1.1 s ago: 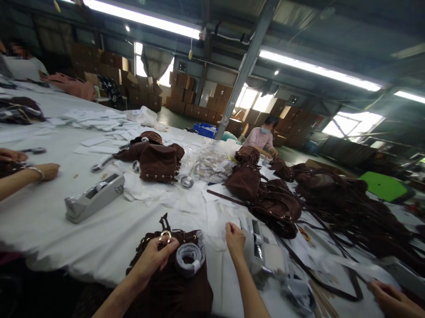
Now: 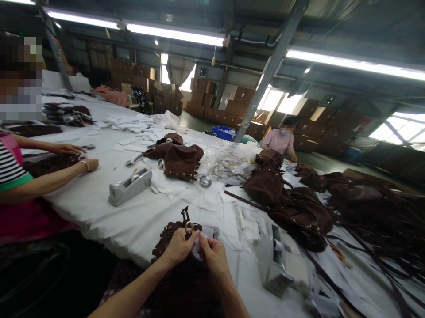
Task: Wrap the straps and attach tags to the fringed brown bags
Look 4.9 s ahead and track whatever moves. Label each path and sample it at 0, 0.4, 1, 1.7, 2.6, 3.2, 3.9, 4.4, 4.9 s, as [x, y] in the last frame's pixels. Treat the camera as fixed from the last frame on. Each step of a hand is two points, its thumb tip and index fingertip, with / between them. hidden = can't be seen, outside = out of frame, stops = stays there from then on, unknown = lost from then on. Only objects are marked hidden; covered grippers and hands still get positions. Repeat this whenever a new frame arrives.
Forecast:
fringed brown bag with ring strap: [185, 276] [186, 275] [184, 272] [181, 272] [180, 268] stops
small white wrapping paper: [203, 235] [201, 233] [203, 230] [199, 227] [195, 222] [192, 225] [195, 222] [195, 219] [190, 222]
left hand: [201, 231]/[192, 242] [199, 228]/[192, 241] [195, 230]/[189, 242] [189, 233]/[191, 230] [192, 229]/[191, 223] [191, 227]/[190, 228] [187, 230]/[192, 215] [187, 230]/[190, 216] [192, 225]/[191, 228]
right hand: [201, 234]/[200, 248] [200, 234]/[198, 242] [210, 227]/[208, 232] [203, 226]/[200, 229] [199, 219]/[197, 227] [198, 220]/[194, 225] [199, 217]/[196, 227] [198, 217]/[193, 222] [193, 222]/[191, 223]

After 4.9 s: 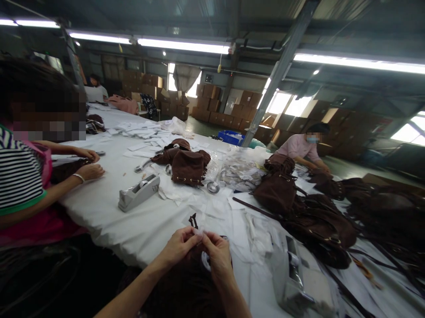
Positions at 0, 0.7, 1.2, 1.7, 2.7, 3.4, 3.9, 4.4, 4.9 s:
fringed brown bag with ring strap: [186, 283] [195, 281] [194, 285] [193, 289] [185, 279] [188, 267] [188, 258] stops
small white wrapping paper: [199, 232] [215, 230] [202, 236] [209, 239] [201, 236] [206, 217] [200, 210] [201, 206] [206, 209]
left hand: [201, 235]/[200, 238] [195, 228]/[195, 237] [199, 234]/[190, 239] [200, 232]/[197, 239] [195, 245]/[200, 231] [197, 229]/[200, 218] [196, 222]/[194, 215] [197, 215]/[195, 214] [198, 219]/[195, 216]
right hand: [201, 233]/[200, 234] [222, 223]/[220, 232] [211, 228]/[207, 234] [218, 231]/[218, 236] [212, 226]/[208, 229] [212, 211]/[206, 215] [203, 206]/[200, 213] [197, 214]/[196, 220] [200, 211]/[197, 217]

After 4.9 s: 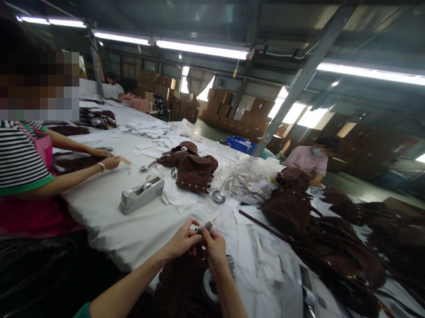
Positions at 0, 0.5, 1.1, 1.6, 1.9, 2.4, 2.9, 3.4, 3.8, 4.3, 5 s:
fringed brown bag with ring strap: [186, 284] [185, 284] [188, 288] [196, 281] [195, 275] [202, 267] [205, 267] [205, 267] [203, 273] [200, 273] [196, 271]
small white wrapping paper: [210, 224] [205, 222] [199, 228] [196, 219] [194, 224] [213, 210] [228, 208] [223, 211] [222, 220] [217, 219] [213, 222]
left hand: [201, 236]/[198, 231] [190, 238]/[190, 239] [186, 246]/[188, 241] [190, 229]/[190, 222] [190, 232]/[193, 236] [191, 238]/[195, 243] [187, 244]/[194, 245] [210, 216]/[212, 213] [221, 218]/[216, 228] [219, 221]/[212, 227] [210, 225]/[208, 233]
right hand: [204, 227]/[200, 231] [197, 226]/[195, 235] [192, 229]/[191, 236] [192, 226]/[192, 231] [194, 233]/[189, 233] [212, 214]/[210, 217] [223, 209]/[222, 210] [225, 206]/[220, 211] [230, 222]/[226, 211] [228, 223]/[220, 219] [212, 223]/[211, 219]

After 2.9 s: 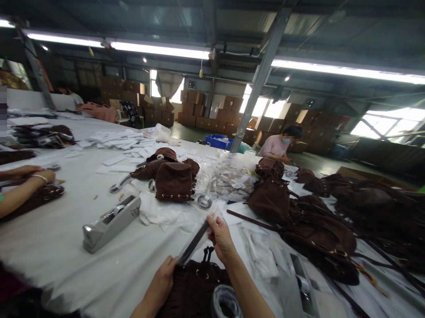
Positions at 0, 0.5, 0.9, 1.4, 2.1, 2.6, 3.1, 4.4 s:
fringed brown bag with ring strap: [198, 290] [194, 297] [195, 303] [192, 303] [187, 301] stops
small white wrapping paper: [212, 215] [207, 221] [208, 230] [203, 229] [199, 235] [196, 235] [196, 231] [196, 243]
left hand: [175, 265]/[184, 264] [193, 230]/[196, 224] [206, 229]/[203, 241] [205, 233]/[199, 241] [196, 239]/[195, 249] [194, 238]/[194, 246] [194, 233]/[193, 240] [193, 239]/[185, 252]
right hand: [208, 217]/[207, 217] [208, 216]/[204, 221] [217, 230]/[211, 219] [215, 231]/[207, 228] [199, 236]/[197, 231] [194, 237]/[194, 228] [200, 237]/[195, 222] [194, 247]/[193, 241]

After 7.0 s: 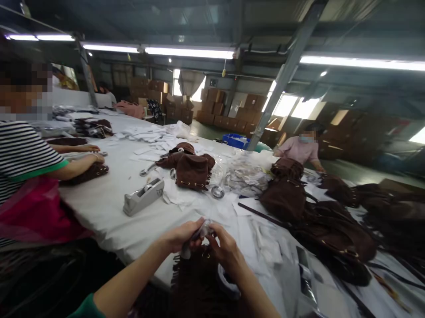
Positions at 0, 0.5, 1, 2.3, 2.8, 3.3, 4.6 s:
fringed brown bag with ring strap: [201, 281] [209, 283] [209, 282] [214, 273] stops
small white wrapping paper: [207, 228] [214, 229] [217, 235] [222, 222] [223, 229] [218, 231] [216, 225]
left hand: [204, 216]/[204, 239] [211, 219]/[210, 241] [215, 228]/[209, 234] [219, 224]/[214, 231] [218, 226]/[214, 230] [216, 227]/[217, 229] [215, 221]/[220, 228]
right hand: [210, 236]/[207, 227] [215, 237]/[214, 229] [222, 234]/[217, 227] [227, 226]/[224, 218] unknown

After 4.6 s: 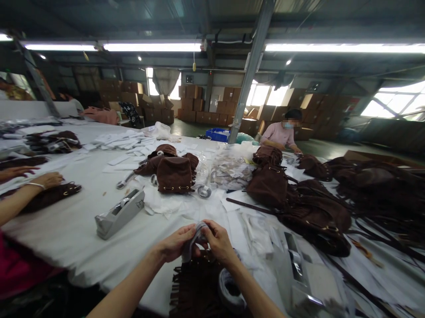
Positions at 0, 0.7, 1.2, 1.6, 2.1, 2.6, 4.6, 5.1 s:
fringed brown bag with ring strap: [202, 284] [208, 283] [210, 284] [210, 286] [213, 287] [214, 287] hidden hidden
left hand: [197, 227]/[204, 232] [197, 222]/[196, 229] [201, 224]/[202, 229] [204, 229]/[207, 235] [202, 231]/[204, 227] [201, 227]/[204, 224] unknown
right hand: [201, 226]/[198, 225] [197, 233]/[195, 230] [204, 228]/[200, 230] [206, 230]/[202, 237] [206, 234]/[200, 231] [207, 228]/[203, 229] unknown

